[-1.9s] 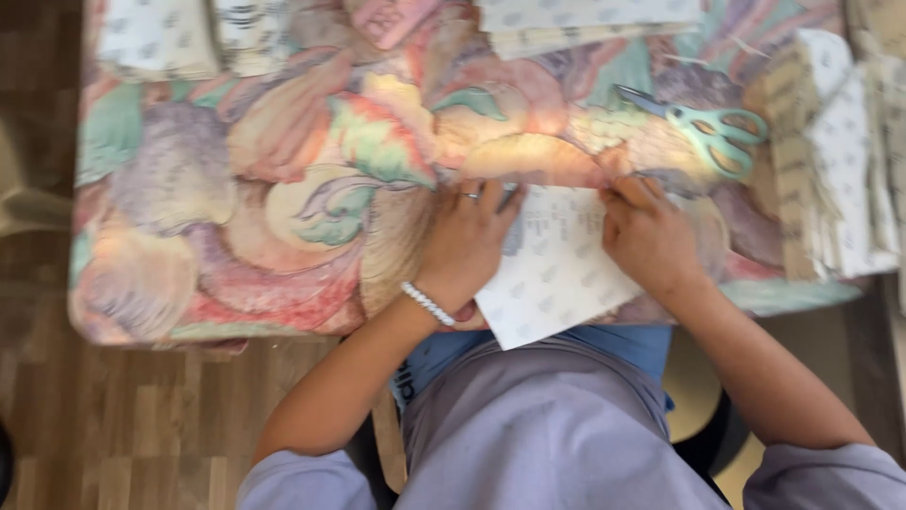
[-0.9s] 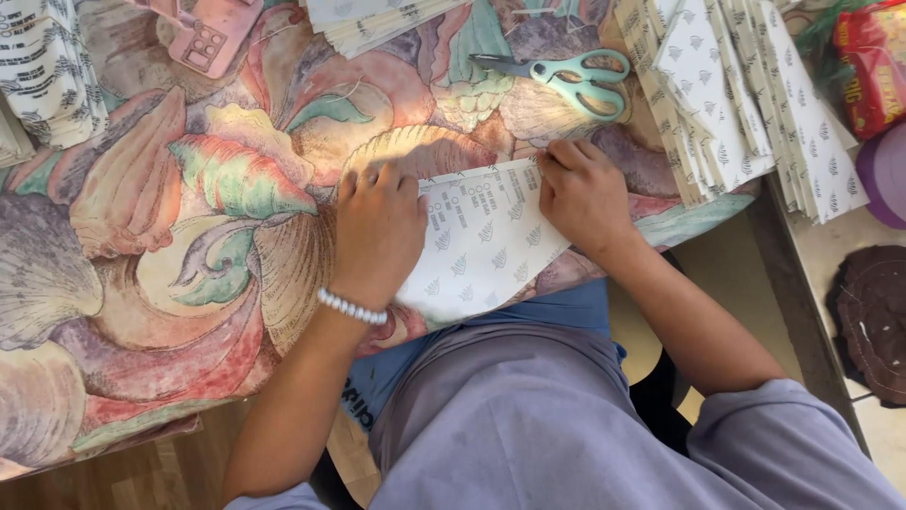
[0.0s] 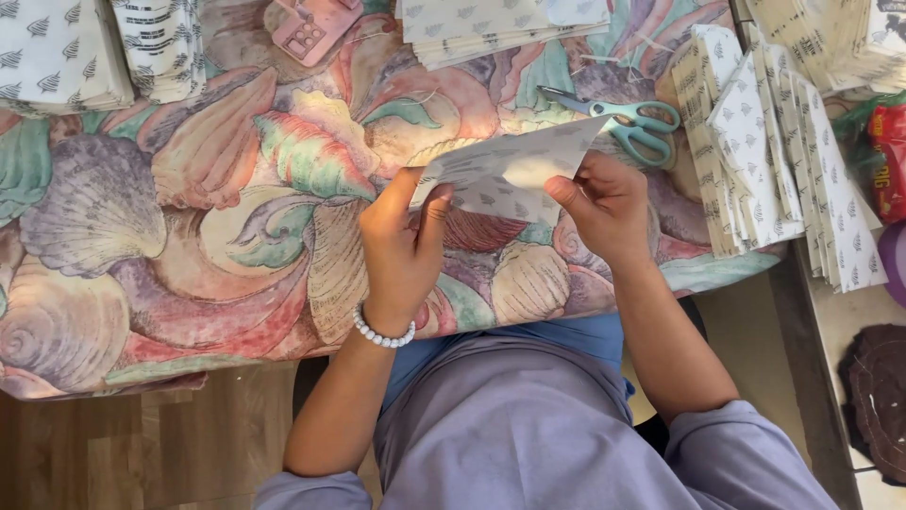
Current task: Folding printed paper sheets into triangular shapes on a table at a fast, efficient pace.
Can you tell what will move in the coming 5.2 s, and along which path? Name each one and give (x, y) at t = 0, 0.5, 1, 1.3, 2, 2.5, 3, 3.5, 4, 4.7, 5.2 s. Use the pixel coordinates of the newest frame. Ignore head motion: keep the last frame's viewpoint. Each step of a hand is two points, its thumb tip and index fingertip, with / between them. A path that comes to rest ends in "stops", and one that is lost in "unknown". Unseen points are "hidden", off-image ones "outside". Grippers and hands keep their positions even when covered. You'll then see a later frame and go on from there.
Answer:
printed white paper sheet: (503, 173) (549, 275) (505, 212) (505, 175) (526, 201) (517, 202) stops
left hand: (438, 184)/(444, 187) (362, 281)/(347, 165) (408, 198)/(412, 193) (398, 190)/(406, 184) (431, 261)/(437, 256) (435, 262)/(436, 259) (431, 266)/(440, 257) (431, 262)/(438, 252) (429, 262)/(440, 250) (433, 265)/(442, 253) (437, 263)/(438, 256)
right hand: (554, 190)/(561, 168) (575, 218)/(570, 214) (502, 149)/(508, 133) (470, 276)/(467, 265) (473, 276)/(467, 268) (470, 246)/(468, 249) (512, 238)/(510, 242) (528, 233)/(527, 237) (558, 225)/(556, 229) (506, 240)/(505, 242) (526, 231)/(527, 237)

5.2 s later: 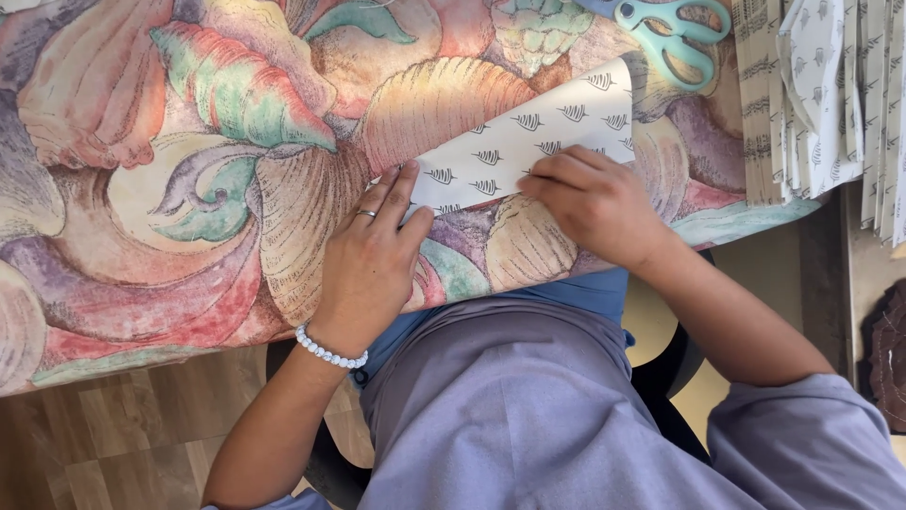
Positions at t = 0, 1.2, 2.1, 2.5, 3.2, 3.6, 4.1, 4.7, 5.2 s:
printed white paper sheet: (517, 149) (504, 150) (515, 145) (516, 142) (506, 149) (543, 133) (507, 163) (508, 202) (502, 224)
left hand: (420, 226)/(422, 216) (419, 218)/(422, 213) (420, 226)/(468, 204) (428, 214)/(456, 195) (409, 196)/(409, 172) (419, 180)/(400, 171) (425, 184)/(389, 149) (435, 189)/(428, 189) (388, 235)/(390, 227)
right hand: (531, 184)/(531, 190) (550, 127)/(541, 115) (601, 170)/(585, 170) (544, 170)/(537, 145) (565, 82)/(576, 67) (447, 154)/(452, 135) (443, 159)/(454, 132) (452, 187)/(472, 180) (642, 167)/(655, 139)

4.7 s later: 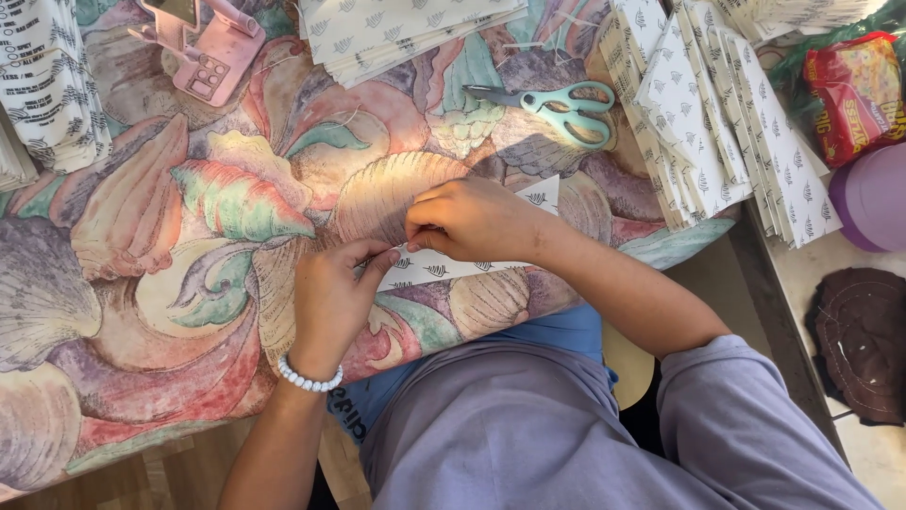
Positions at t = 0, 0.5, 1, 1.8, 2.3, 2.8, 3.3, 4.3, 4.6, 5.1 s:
printed white paper sheet: (460, 255) (447, 273) (637, 262) (787, 167) stops
printed white paper sheet: hidden hidden hidden outside outside outside outside outside outside (349, 14)
left hand: (397, 253)/(393, 254) (357, 294)/(359, 288) (333, 283)/(348, 277) (331, 92)/(326, 97) (339, 56)/(332, 32) (345, 41)/(346, 39) (357, 66)/(339, 42) (357, 36)/(350, 34) outside (310, 34)/(304, 15)
right hand: (409, 249)/(425, 241) (541, 213)/(548, 191) (644, 253)/(632, 240) (365, 57)/(352, 38) (380, 12)/(396, 21) (365, 41)/(362, 42) (374, 21)/(379, 15) (365, 12)/(365, 26) outside outside

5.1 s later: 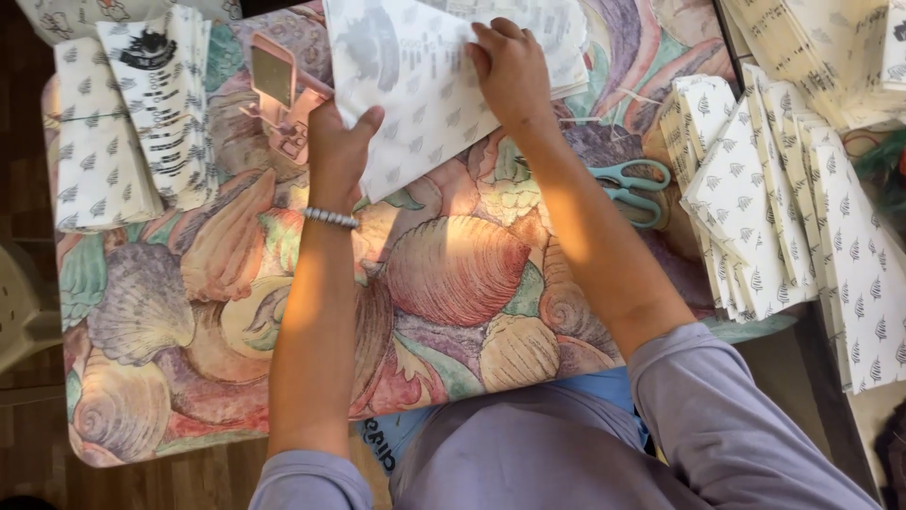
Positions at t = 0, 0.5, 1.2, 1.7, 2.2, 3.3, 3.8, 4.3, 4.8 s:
printed white paper sheet: (418, 85) (353, 200) (422, 303) (419, 304) (419, 303) (440, 237) (457, 282) (462, 261) (453, 252)
printed white paper sheet: (555, 42) (555, 42) (412, 59) (416, 82) (425, 134) stops
left hand: (380, 110)/(377, 91) (293, 252)/(288, 229) (365, 325)/(369, 311) (364, 325)/(366, 309) (364, 327)/(366, 308) (340, 297)/(352, 291) (380, 312)/(382, 297) (382, 301)/(381, 297) (356, 277)/(364, 275)
right hand: (474, 40)/(473, 25) (576, 96)/(473, 82) (451, 95)/(451, 54) (460, 107)/(458, 87) unknown

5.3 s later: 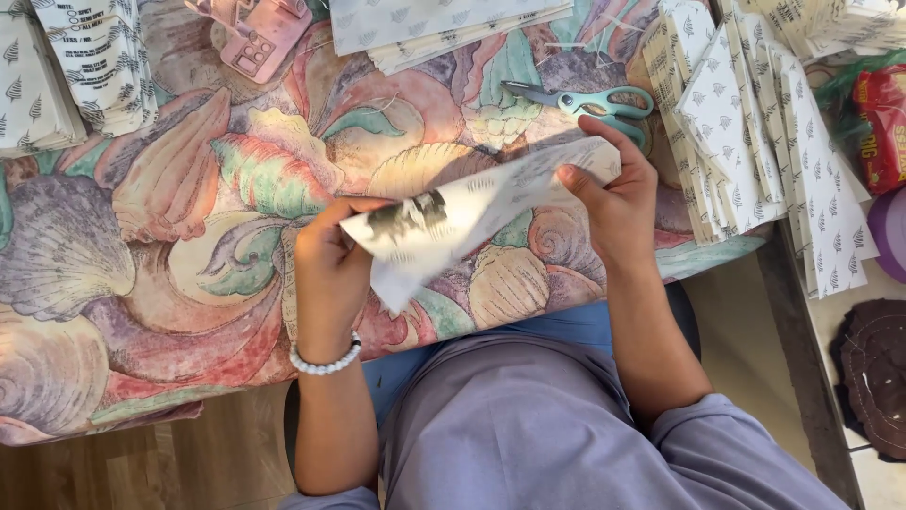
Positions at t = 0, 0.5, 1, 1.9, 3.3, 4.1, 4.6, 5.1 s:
printed white paper sheet: (467, 210) (463, 167) (461, 177) (460, 171) (450, 237) (451, 236) (448, 229) (443, 236)
left hand: (384, 214)/(392, 207) (350, 207)/(360, 198) (341, 219)/(357, 221) (334, 218)/(352, 216) (350, 218)/(321, 185) (358, 187)/(360, 190) (359, 194)/(365, 192) (363, 194)/(364, 193)
right hand: (555, 172)/(584, 123) (536, 175)/(567, 138) (520, 195)/(550, 166) (545, 156)/(596, 93) (431, 165)/(441, 171) (436, 169)/(442, 177) (435, 188)/(429, 187) (439, 184)/(403, 183)

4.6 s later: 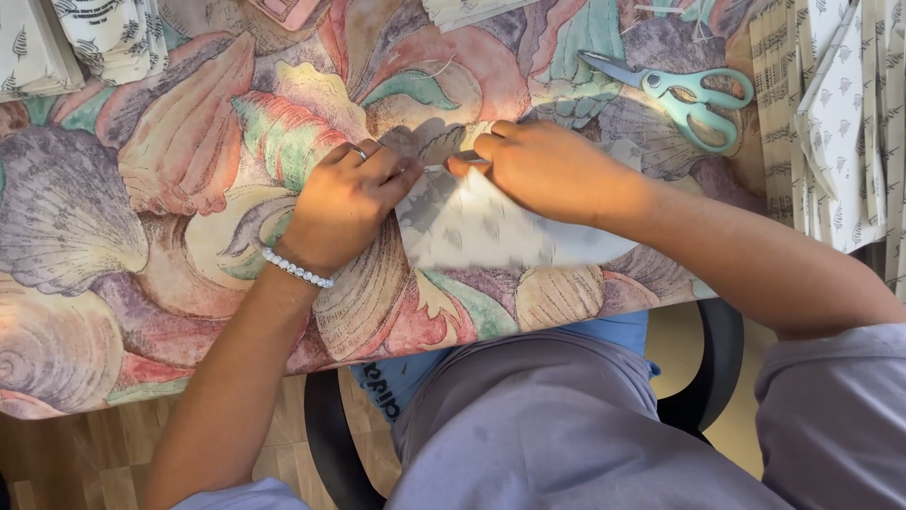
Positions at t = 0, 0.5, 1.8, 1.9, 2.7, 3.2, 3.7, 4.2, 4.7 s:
printed white paper sheet: (503, 224) (498, 233) (529, 220) (525, 224) (524, 222) (523, 229) (520, 236) stops
left hand: (405, 178)/(412, 174) (411, 179)/(411, 177) (447, 241)/(437, 173) (446, 242)/(436, 175) (444, 245)/(443, 169) (444, 227)/(450, 172) (454, 222)/(463, 166) (473, 216)/(485, 157) (475, 216)/(482, 154)
right hand: (492, 176)/(484, 173) (498, 172)/(455, 166) (589, 130)/(533, 139) (591, 128)/(556, 137) (592, 163)/(550, 154) (595, 171)/(526, 154) (590, 173)/(527, 156) (593, 164)/(518, 150) (600, 152)/(596, 163)

